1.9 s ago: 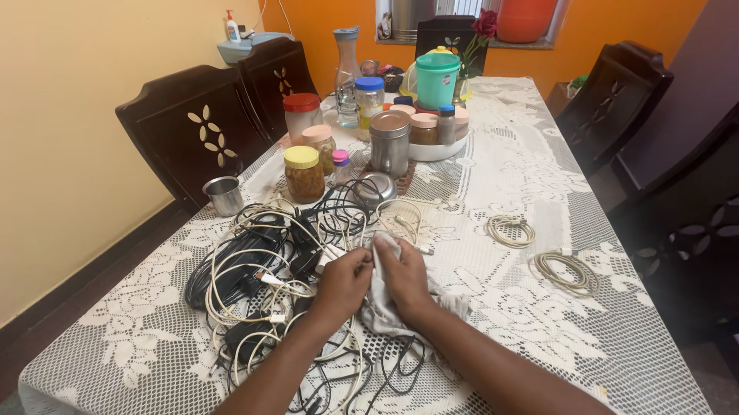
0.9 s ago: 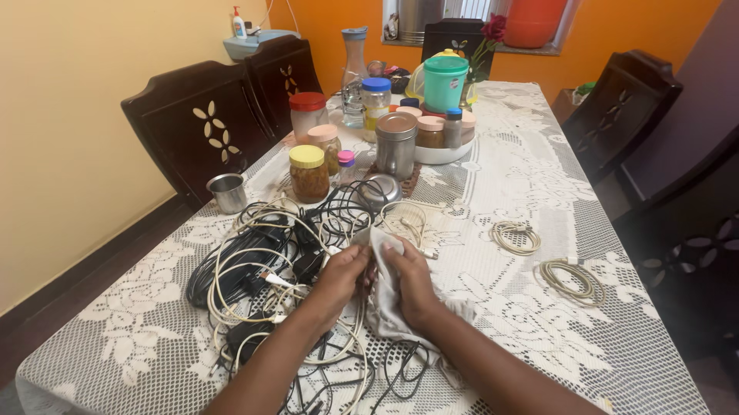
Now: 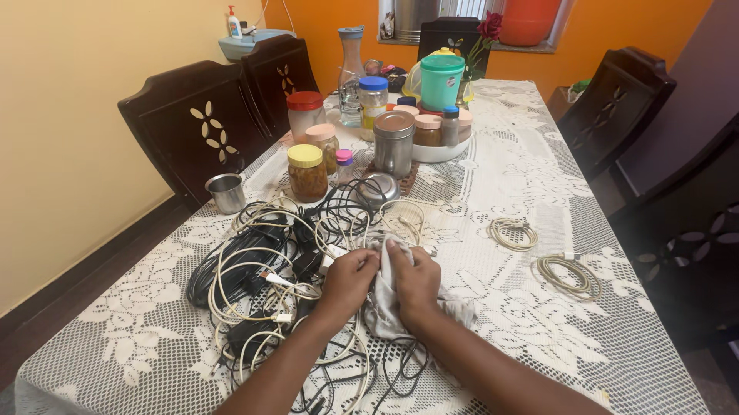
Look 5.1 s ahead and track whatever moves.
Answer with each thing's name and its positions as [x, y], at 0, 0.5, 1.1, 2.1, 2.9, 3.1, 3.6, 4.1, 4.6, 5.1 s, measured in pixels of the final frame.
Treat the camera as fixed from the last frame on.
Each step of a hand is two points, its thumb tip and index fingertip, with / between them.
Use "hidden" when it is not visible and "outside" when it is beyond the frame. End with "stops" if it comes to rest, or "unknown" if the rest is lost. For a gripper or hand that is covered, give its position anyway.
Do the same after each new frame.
left hand: [377, 256]/[382, 261] [371, 256]/[374, 259] [372, 265]/[380, 264] [377, 262]/[377, 272] [364, 248]/[368, 260] [368, 253]/[376, 262] stops
right hand: [392, 244]/[389, 259] [380, 247]/[374, 251] [382, 244]/[374, 253] [384, 239]/[377, 252] [381, 245]/[369, 254] [383, 243]/[373, 254] [387, 234]/[376, 255] [386, 235]/[374, 255] [377, 242]/[368, 254] [378, 243]/[371, 252]

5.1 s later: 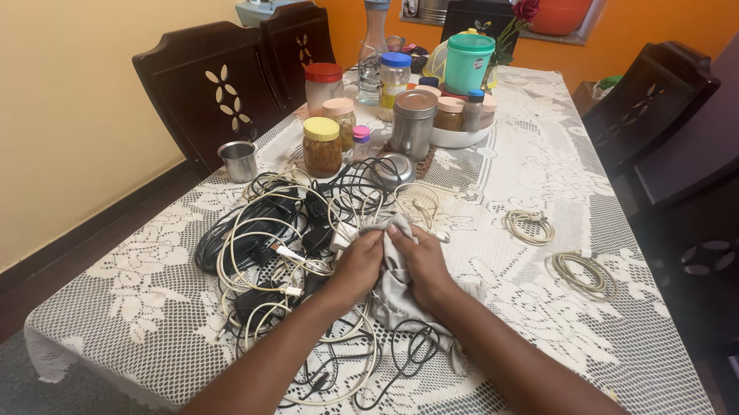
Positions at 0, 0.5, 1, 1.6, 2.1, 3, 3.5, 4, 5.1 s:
light grey cloth: [400, 295] [399, 295] [400, 296] [403, 298] [405, 300] [391, 298] [421, 320] [451, 280] [455, 285]
white USB cable: [365, 323] [364, 323] [365, 325] [367, 325] [369, 328] [368, 330] [357, 315] stops
left hand: [384, 237]/[395, 243] [383, 240]/[392, 248] [384, 241]/[386, 253] [381, 233]/[392, 242] [393, 243]/[403, 255] [371, 215]/[403, 228] [373, 226]/[374, 221] [352, 237]/[360, 236] [363, 242]/[368, 231]
right hand: [392, 227]/[383, 235] [394, 228]/[386, 236] [400, 226]/[392, 232] [405, 221]/[388, 234] [409, 218]/[388, 228] [390, 238]/[387, 231] [391, 238]/[386, 225] [377, 254]/[372, 229] [370, 250]/[370, 231]

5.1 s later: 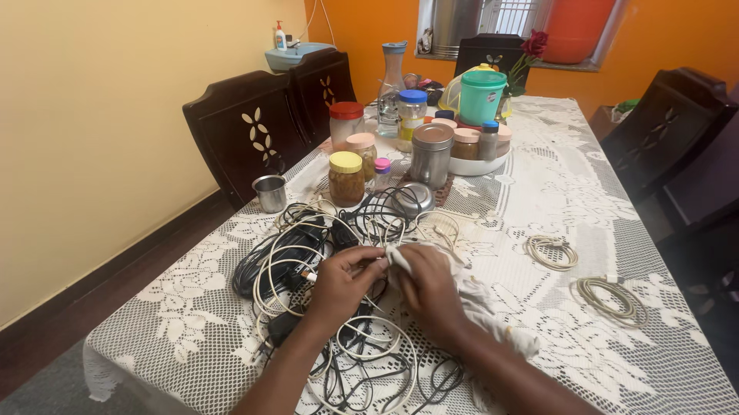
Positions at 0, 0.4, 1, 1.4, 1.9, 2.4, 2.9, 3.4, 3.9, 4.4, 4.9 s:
light grey cloth: [473, 302] [476, 331] [472, 342] [528, 318] [498, 340] [486, 337] [498, 341] [487, 317] [530, 317] [512, 316] [520, 342]
white USB cable: [379, 329] [374, 246] [407, 292] [405, 228] [415, 292] [408, 293] [383, 286] [410, 230] [406, 294] [415, 233] [392, 315]
left hand: [385, 263]/[389, 252] [319, 252]/[324, 243] [398, 257]/[401, 248] [354, 252]/[360, 239] [409, 319]/[407, 260] [411, 261]/[415, 260] [393, 283]/[355, 238] [377, 237]/[387, 254] [405, 266]/[399, 239] [364, 258]/[373, 253] [405, 250]/[392, 222]
right hand: [392, 270]/[391, 252] [430, 257]/[430, 253] [416, 265]/[416, 250] [462, 231]/[463, 219] [441, 259]/[434, 252] [433, 265]/[424, 251] [444, 255]/[435, 252] [454, 240]/[449, 228] [429, 253]/[426, 246] [477, 235]/[469, 214] [450, 237]/[449, 222]

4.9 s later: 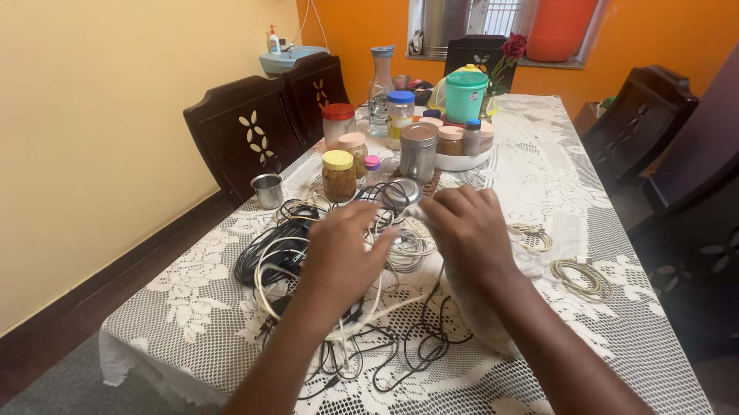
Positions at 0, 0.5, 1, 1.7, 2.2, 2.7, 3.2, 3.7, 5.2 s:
light grey cloth: [483, 305] [490, 289] [497, 284] [479, 303] [469, 304] [464, 303] [439, 293] [456, 304] [445, 325]
white USB cable: [375, 288] [395, 200] [417, 353] [385, 339] [377, 334] [375, 327] [369, 330] [370, 331] [373, 352]
left hand: [385, 232]/[374, 209] [327, 218]/[343, 223] [393, 238]/[397, 226] [388, 237]/[392, 224] [345, 233]/[305, 197] [356, 225]/[360, 227] [366, 236]/[367, 236] [362, 240]/[363, 237] [346, 207]/[353, 215]
right hand: [424, 220]/[422, 207] [459, 199]/[461, 189] [415, 233]/[414, 223] [416, 240]/[413, 231] [427, 220]/[427, 217] [426, 251]/[428, 252] [410, 234]/[403, 228] [419, 232]/[421, 238] [432, 260]/[426, 253]

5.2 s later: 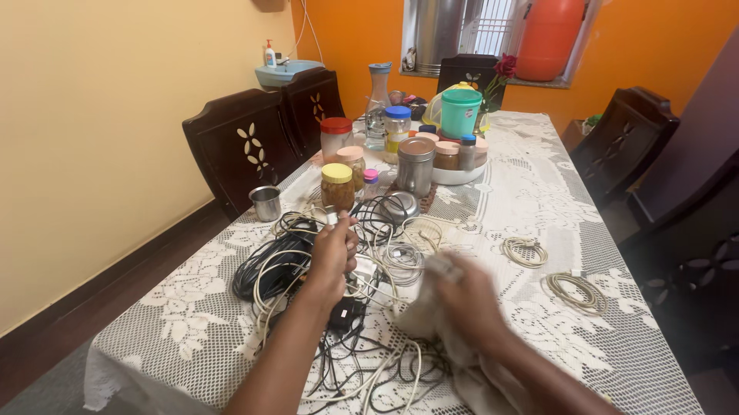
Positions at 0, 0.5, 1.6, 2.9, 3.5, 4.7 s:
light grey cloth: [448, 334] [404, 287] [400, 299] stops
white USB cable: [375, 363] [359, 303] stops
left hand: [348, 217]/[355, 225] [374, 239]/[386, 244] [379, 252]/[377, 250] [383, 251]/[381, 254] [395, 258]/[390, 260] [372, 234]/[371, 231]
right hand: [434, 270]/[427, 263] [421, 206]/[420, 210] [392, 243]/[385, 249] [398, 239]/[392, 248] [405, 238]/[394, 253] [390, 234]/[385, 243]

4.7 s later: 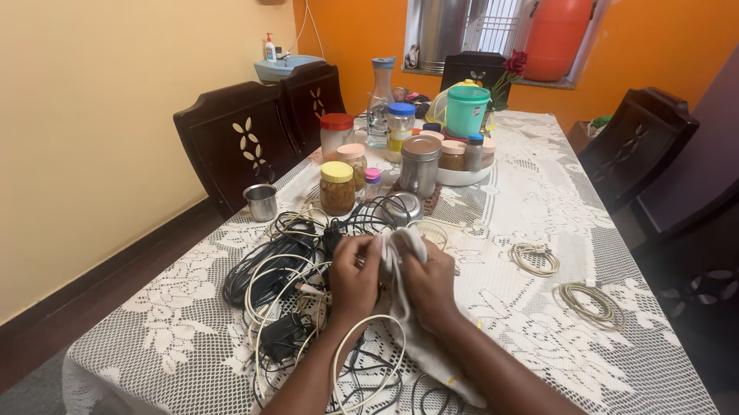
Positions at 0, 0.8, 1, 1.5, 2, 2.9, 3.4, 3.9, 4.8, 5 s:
light grey cloth: [410, 320] [405, 324] [409, 329] [442, 299] [454, 301] [453, 310] [454, 299] [434, 313] [427, 306] [439, 294]
white USB cable: [369, 320] [365, 326] [366, 325] [369, 234] [404, 273] [386, 288] [385, 229] [380, 329] [326, 251] [387, 227]
left hand: [379, 242]/[378, 238] [372, 239]/[382, 237] [370, 239]/[382, 238] [307, 239]/[304, 227] [396, 264]/[395, 252] [374, 262]/[381, 238] [336, 245]/[329, 232] [386, 264]/[393, 244] [381, 258]/[387, 244] [349, 240]/[349, 232]
right hand: [399, 242]/[393, 253] [379, 256]/[370, 249] [377, 255]/[370, 255] [433, 244]/[427, 233] [447, 245]/[431, 228] [434, 265]/[419, 246] [441, 248]/[435, 242] [416, 270]/[407, 254] [409, 267]/[412, 243] [445, 240]/[443, 225]

